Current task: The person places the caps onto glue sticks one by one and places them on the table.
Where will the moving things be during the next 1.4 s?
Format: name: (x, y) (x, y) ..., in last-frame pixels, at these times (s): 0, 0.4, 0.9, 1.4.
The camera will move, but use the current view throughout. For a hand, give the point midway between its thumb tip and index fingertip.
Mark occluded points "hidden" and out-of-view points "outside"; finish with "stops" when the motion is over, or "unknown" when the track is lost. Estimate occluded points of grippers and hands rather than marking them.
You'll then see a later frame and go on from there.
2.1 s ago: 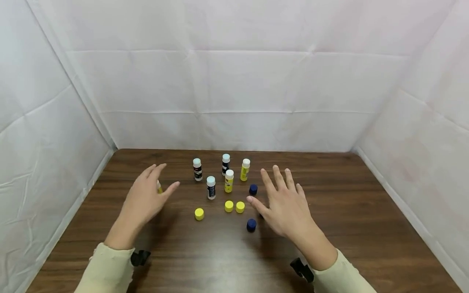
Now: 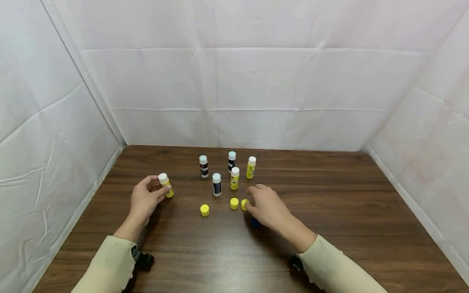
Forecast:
yellow glue stick: (166, 186) (170, 184) (177, 184) (187, 186)
left hand: (172, 180) (175, 178) (182, 178) (192, 181)

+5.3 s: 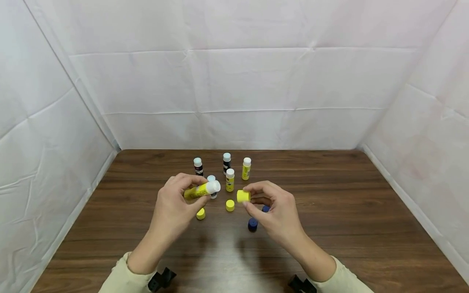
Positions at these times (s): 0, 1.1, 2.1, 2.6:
yellow glue stick: (202, 190) (213, 194) (217, 197) (219, 198)
left hand: (212, 189) (217, 192) (221, 194) (224, 195)

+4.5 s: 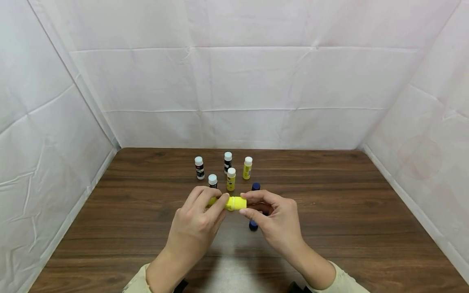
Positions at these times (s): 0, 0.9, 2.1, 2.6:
yellow glue stick: (224, 203) (225, 205) (230, 206) (241, 202)
yellow cap: (240, 203) (242, 205) (247, 204) (261, 197)
right hand: (243, 201) (243, 203) (246, 203) (260, 196)

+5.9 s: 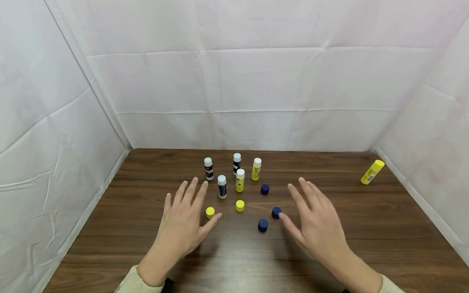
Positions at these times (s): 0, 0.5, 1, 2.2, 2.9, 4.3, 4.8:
yellow glue stick: (256, 169) (256, 169) (256, 169) (256, 169) (256, 169) (260, 168) (269, 170)
left hand: (217, 196) (219, 196) (219, 196) (216, 201) (213, 202) (212, 204) (216, 207)
right hand: (285, 197) (277, 206) (278, 199) (265, 169) (258, 166) (261, 164) (269, 166)

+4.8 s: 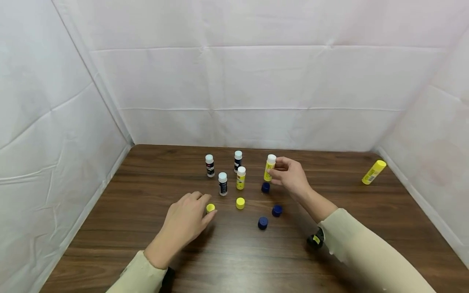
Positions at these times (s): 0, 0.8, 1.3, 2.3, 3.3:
yellow glue stick: (270, 168) (264, 196) (261, 204) (264, 202) (269, 196)
yellow cap: (210, 208) (212, 209) (213, 210) (213, 209) (225, 198)
left hand: (216, 204) (217, 208) (215, 209) (215, 208) (231, 199)
right hand: (270, 165) (263, 192) (259, 200) (262, 199) (265, 194)

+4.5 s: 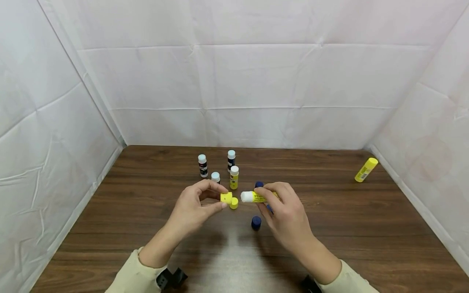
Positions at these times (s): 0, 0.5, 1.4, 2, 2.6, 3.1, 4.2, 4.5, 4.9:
yellow glue stick: (259, 197) (256, 199) (255, 202) (254, 205) (253, 207) (254, 209) (253, 209) (249, 211) (253, 216)
yellow cap: (226, 198) (229, 199) (234, 202) (236, 204) (237, 206) (238, 208) (239, 207) (240, 204) (245, 205)
left hand: (229, 196) (232, 198) (237, 200) (239, 202) (240, 205) (241, 208) (242, 205) (245, 203) (249, 203)
right hand: (257, 196) (256, 198) (253, 201) (251, 202) (251, 204) (252, 203) (250, 204) stops

